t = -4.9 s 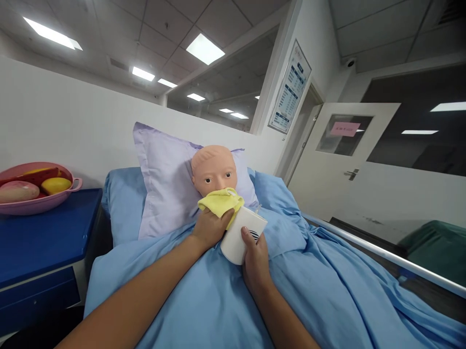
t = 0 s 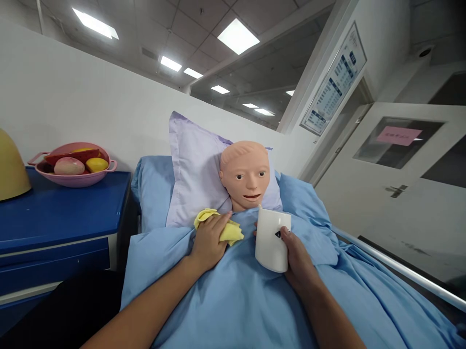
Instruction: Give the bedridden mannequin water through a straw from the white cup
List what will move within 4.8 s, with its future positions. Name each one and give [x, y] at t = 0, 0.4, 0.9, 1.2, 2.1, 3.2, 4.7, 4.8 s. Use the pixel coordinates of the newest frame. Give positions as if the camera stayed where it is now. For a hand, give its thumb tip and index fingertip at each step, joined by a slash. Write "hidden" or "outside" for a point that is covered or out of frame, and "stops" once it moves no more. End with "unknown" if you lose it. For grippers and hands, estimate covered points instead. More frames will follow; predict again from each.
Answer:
yellow cloth: [223, 228] [227, 214] [226, 213] [225, 212] [226, 214] [225, 216] hidden [219, 226]
left hand: [226, 233]/[233, 214] [247, 231]/[255, 215] [252, 228]/[251, 217] [252, 227]/[252, 215] [248, 228]/[252, 216] [245, 228]/[250, 216] unknown

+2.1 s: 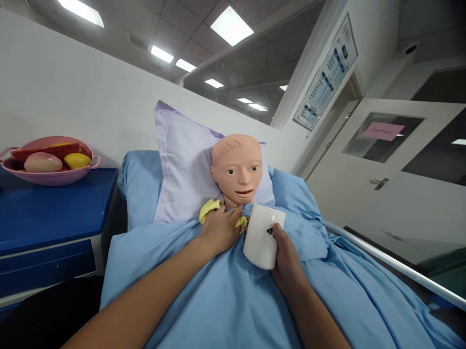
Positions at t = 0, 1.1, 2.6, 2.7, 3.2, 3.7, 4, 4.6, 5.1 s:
yellow cloth: [217, 211] [217, 213] hidden [209, 225] stops
right hand: [272, 222]/[258, 219] [271, 222]/[258, 220] [269, 223]/[260, 219] [269, 223]/[260, 218] [267, 225]/[261, 216] [263, 224]/[256, 218] [262, 224]/[255, 218] [269, 223]/[260, 219] [271, 227]/[265, 217]

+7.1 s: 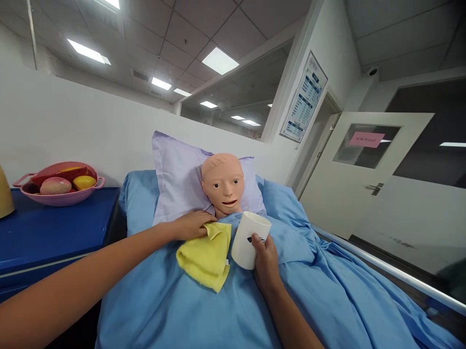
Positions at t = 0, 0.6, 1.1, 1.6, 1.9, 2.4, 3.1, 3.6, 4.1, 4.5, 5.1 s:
yellow cloth: [206, 256] [210, 263] [214, 265] [205, 253] [211, 198] [234, 202] [230, 208] [228, 211] [225, 214] [225, 222] [243, 206]
left hand: [208, 232]/[221, 226] [206, 243]/[211, 243] [215, 270]/[224, 244] [200, 252]/[215, 236] [205, 204]/[211, 188] [240, 210]/[250, 201] [240, 220]/[247, 212] [239, 224]/[245, 214] [236, 225]/[241, 217] [231, 228]/[238, 218] [246, 212]/[256, 203]
right hand: [252, 231]/[250, 225] [251, 231]/[249, 225] [251, 231]/[248, 225] [250, 230]/[248, 223] [255, 229]/[251, 224] [266, 225]/[257, 222] stops

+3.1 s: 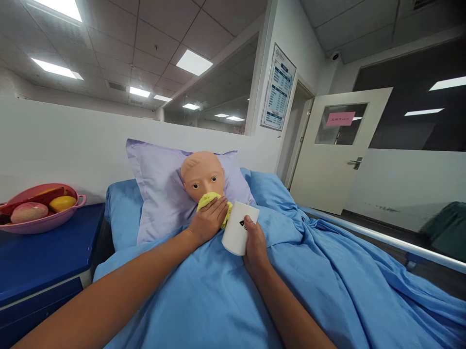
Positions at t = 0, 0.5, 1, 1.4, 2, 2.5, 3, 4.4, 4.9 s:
yellow cloth: [213, 205] [211, 208] [209, 211] [210, 218] [221, 200] [212, 204] [209, 209] [207, 216] [208, 219]
left hand: [223, 215]/[229, 205] [223, 218]/[227, 208] [220, 220]/[225, 211] [215, 224]/[221, 213] [224, 205]/[233, 195] [227, 212]/[231, 204] [225, 216]/[229, 208] [220, 222]/[224, 212] [217, 224]/[222, 214]

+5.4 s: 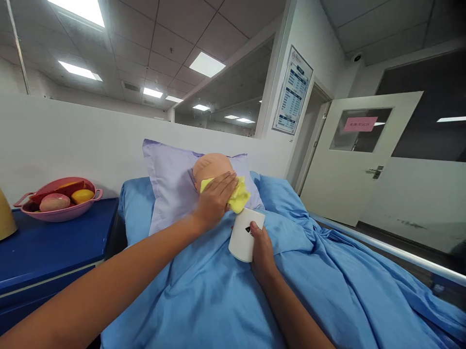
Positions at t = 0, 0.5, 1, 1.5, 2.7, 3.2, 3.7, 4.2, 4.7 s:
yellow cloth: [229, 193] [220, 197] [218, 206] [217, 210] [196, 259] [198, 255] [200, 258] [190, 251] [55, 242]
white cup with straw: [246, 235] [246, 234] [247, 234] [246, 234] [251, 251] [253, 250] [254, 249] [247, 243] [180, 236]
left hand: [231, 198]/[239, 182] [234, 215]/[240, 206] [232, 223]/[238, 214] [229, 226]/[235, 219] [189, 266]/[192, 248] [189, 269]/[191, 246] [185, 268]/[193, 250] [179, 265]/[185, 251] [26, 222]/[48, 224]
right hand: [251, 220]/[245, 219] [251, 219]/[246, 218] [251, 220]/[246, 217] [249, 221]/[245, 219] [243, 232]/[239, 229] unknown

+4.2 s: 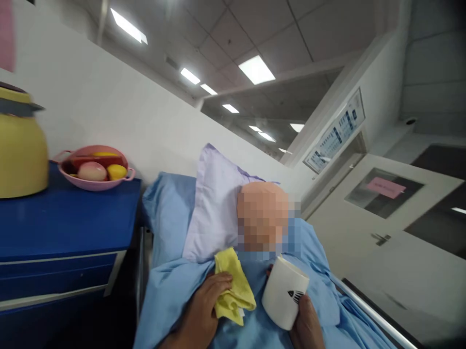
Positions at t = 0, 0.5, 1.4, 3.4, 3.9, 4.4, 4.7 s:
yellow cloth: [233, 285] [92, 228] [74, 214] [67, 214] stops
white cup with straw: [285, 293] [214, 256] [118, 205] stops
left hand: [226, 302]/[238, 290] [92, 205]/[105, 208] [64, 205]/[66, 186] unknown

